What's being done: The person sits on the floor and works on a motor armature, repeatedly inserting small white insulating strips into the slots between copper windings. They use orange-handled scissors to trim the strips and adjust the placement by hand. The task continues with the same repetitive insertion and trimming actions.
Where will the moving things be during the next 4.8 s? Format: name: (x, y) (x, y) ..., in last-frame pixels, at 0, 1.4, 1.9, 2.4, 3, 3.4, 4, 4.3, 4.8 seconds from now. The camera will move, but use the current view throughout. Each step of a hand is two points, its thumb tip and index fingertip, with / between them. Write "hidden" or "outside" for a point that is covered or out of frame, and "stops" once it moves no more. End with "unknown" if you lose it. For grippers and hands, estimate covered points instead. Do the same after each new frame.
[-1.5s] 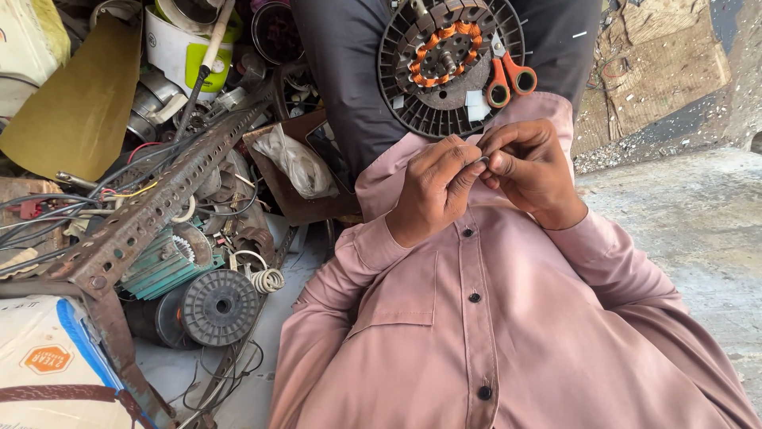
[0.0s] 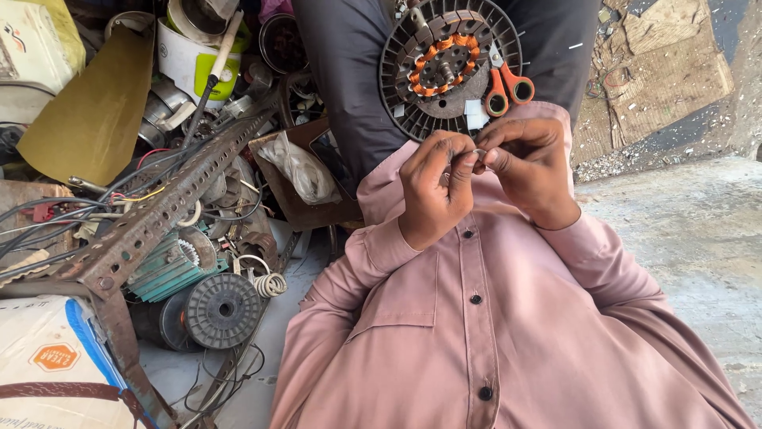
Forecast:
motor armature with copper windings: (442, 60) (422, 42) (420, 52) (422, 55) (422, 51) (433, 67) (430, 68) (420, 58) (446, 61)
small white insulating strip: (480, 153) (442, 57) hidden hidden hidden hidden hidden hidden hidden
left hand: (470, 146)/(468, 148) (416, 67)/(417, 47) (425, 75)/(419, 55) (429, 72)/(419, 52) (422, 72)/(417, 50) (433, 89)/(420, 64) (427, 82)/(420, 60) (388, 79)/(377, 52) (393, 114)/(388, 102)
right hand: (487, 155)/(483, 152) (450, 51)/(447, 52) (443, 62)/(433, 55) (443, 63)/(435, 56) (438, 58)/(429, 47) (456, 83)/(475, 83) (443, 89)/(468, 76) (436, 96)/(453, 76) (500, 86)/(504, 81)

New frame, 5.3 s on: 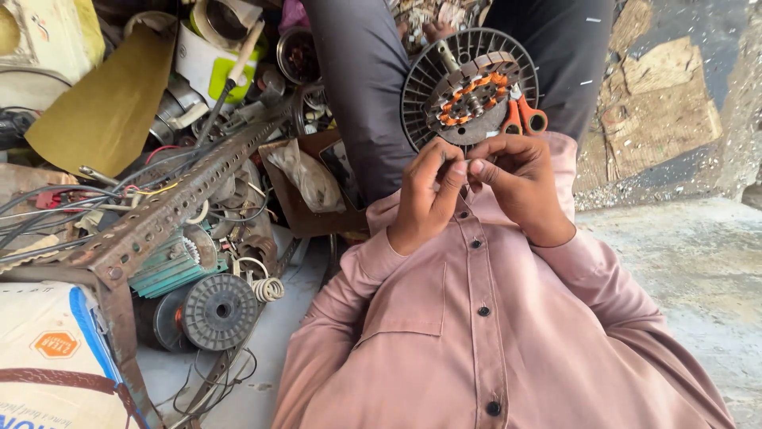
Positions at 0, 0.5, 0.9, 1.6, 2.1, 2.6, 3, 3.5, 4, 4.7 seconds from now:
motor armature with copper windings: (470, 92) (470, 92) (470, 92) (470, 92) (470, 92) (470, 92) (470, 92) (470, 87) (458, 112) (464, 109)
small white insulating strip: (467, 163) (474, 173) (484, 178) (474, 172) (480, 167) (478, 167) (480, 169) (493, 117) (465, 86) hidden
left hand: (461, 162)/(458, 165) (470, 169)/(467, 171) (481, 177)/(477, 178) (468, 165)/(467, 171) (475, 171)/(477, 165) (471, 163)/(469, 163) (480, 169)/(477, 168) (462, 95)/(448, 60) (443, 99)/(431, 73) (444, 100)/(440, 84)
right hand: (474, 164)/(472, 158) (492, 170)/(482, 164) (496, 177)/(487, 171) (474, 183)/(479, 170) (485, 165)/(485, 157) (486, 170)/(483, 164) (487, 164)/(486, 159) (495, 120)/(503, 115) (469, 85)/(468, 81) (463, 92)/(456, 79)

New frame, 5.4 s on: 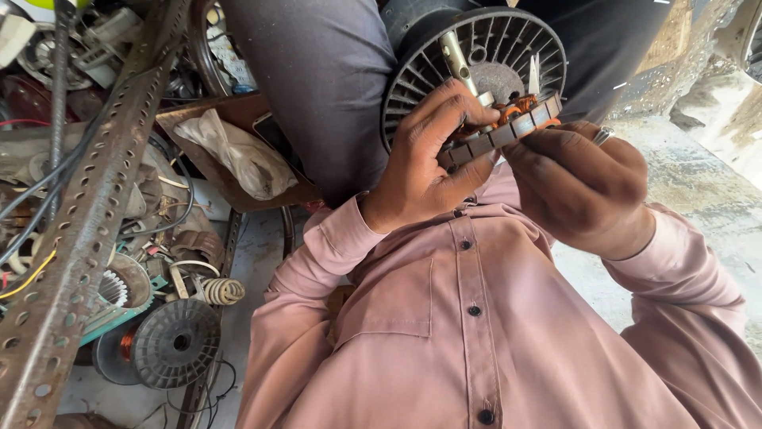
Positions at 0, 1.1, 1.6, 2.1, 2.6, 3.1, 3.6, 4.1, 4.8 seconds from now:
motor armature with copper windings: (499, 130) (500, 153) (505, 147) (485, 126) (501, 121) stops
orange-handled scissors: (533, 91) (533, 91) (533, 91) (533, 91) (546, 98) (548, 107) (580, 93) (518, 181) (521, 173)
small white insulating strip: hidden hidden hidden hidden hidden hidden hidden (502, 181) (493, 168)
left hand: (494, 151)/(490, 121) (484, 166)/(486, 141) (495, 165)/(489, 137) (469, 152)/(465, 114) (521, 193)/(529, 182) (521, 183)/(529, 171) (517, 185)/(520, 179) (500, 188)/(500, 168) (496, 171)/(488, 163)
right hand: (519, 148)/(508, 140) (516, 188)/(541, 169) (510, 180)/(547, 160) (520, 150)/(531, 148) (544, 151)/(573, 119) (555, 167)/(578, 134) (580, 149)/(596, 116) (520, 235)/(525, 203) (520, 229)/(526, 201)

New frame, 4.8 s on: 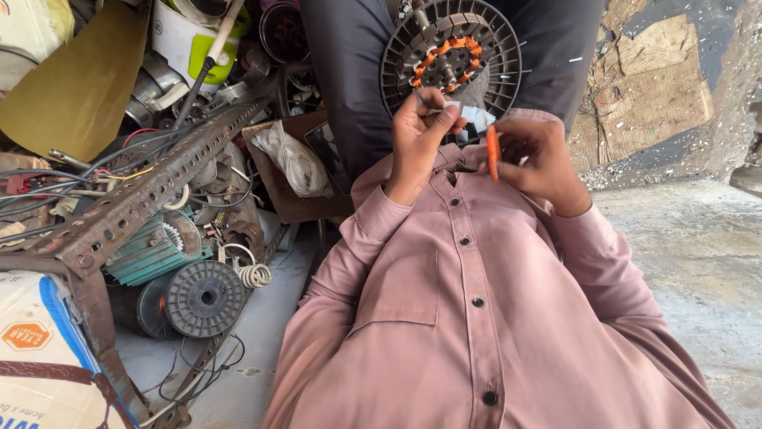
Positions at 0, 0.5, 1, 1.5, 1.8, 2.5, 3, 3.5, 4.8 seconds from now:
orange-handled scissors: (492, 139) (478, 150) (482, 151) (484, 149) (486, 145) (491, 152) (494, 152) (526, 118) (481, 148)
small white insulating strip: (451, 107) (461, 112) (464, 113) (467, 112) (469, 115) (467, 124) (465, 125) (428, 114) hidden
left hand: (453, 108)/(447, 105) (459, 117)/(458, 108) (459, 116)/(460, 107) (463, 116)/(464, 106) (466, 117)/(468, 109) (467, 119)/(439, 97) (463, 122)/(440, 107) (425, 108)/(428, 103) (466, 117)/(463, 112)
right hand: (484, 165)/(486, 141) (468, 174)/(474, 139) (472, 176)/(473, 144) (473, 174)/(472, 146) (475, 168)/(475, 143) (487, 179)/(487, 145) (493, 170)/(493, 150) (510, 145)/(518, 125) (467, 175)/(473, 144)

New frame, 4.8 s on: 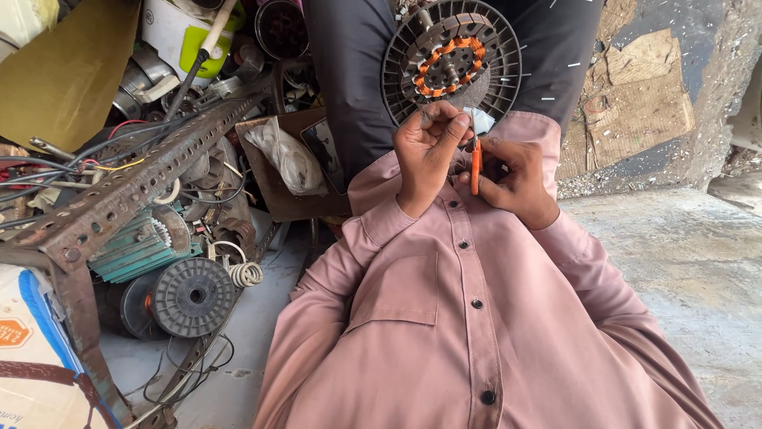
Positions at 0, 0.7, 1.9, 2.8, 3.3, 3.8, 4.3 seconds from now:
orange-handled scissors: (476, 151) (477, 153) (484, 155) (526, 122) (527, 123) (525, 124) (495, 110)
left hand: (463, 120)/(460, 115) (464, 116)/(460, 115) (465, 116)/(445, 111) (464, 131)/(462, 111) (462, 125)/(470, 117) (464, 130)/(466, 129) (473, 136)/(473, 130)
right hand: (463, 177)/(469, 147) (466, 178)/(473, 154) (479, 183)/(475, 151) (509, 147)/(519, 129) (511, 149)/(521, 127) (511, 152)/(519, 124) (493, 135)/(498, 111)

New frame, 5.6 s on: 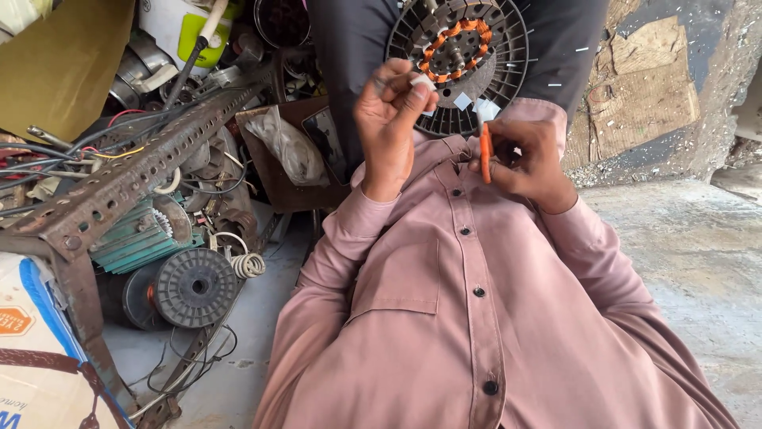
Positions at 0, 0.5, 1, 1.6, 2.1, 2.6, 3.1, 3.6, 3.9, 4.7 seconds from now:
orange-handled scissors: (485, 139) (480, 143) (481, 148) (483, 144) (482, 149) (484, 152) (486, 149) (528, 112) (537, 108) (485, 139)
small white insulating strip: (421, 81) (460, 106) (464, 105) (462, 104) (463, 106) (466, 113) (469, 116) (434, 107) hidden hidden
left hand: (421, 92)/(411, 73) (458, 109)/(458, 99) (461, 111)/(462, 105) (453, 105)/(459, 92) (461, 108)/(457, 89) (462, 112)/(452, 91) (464, 113)/(446, 105) (432, 109)/(427, 93) (467, 109)/(473, 88) (466, 109)/(465, 95)
right hand: (474, 166)/(478, 137) (469, 174)/(474, 136) (475, 174)/(477, 143) (472, 166)/(477, 141) (476, 177)/(478, 146) (479, 179)/(478, 149) (481, 175)/(484, 152) (514, 136)/(522, 118) (521, 132)/(530, 112) (478, 166)/(482, 136)

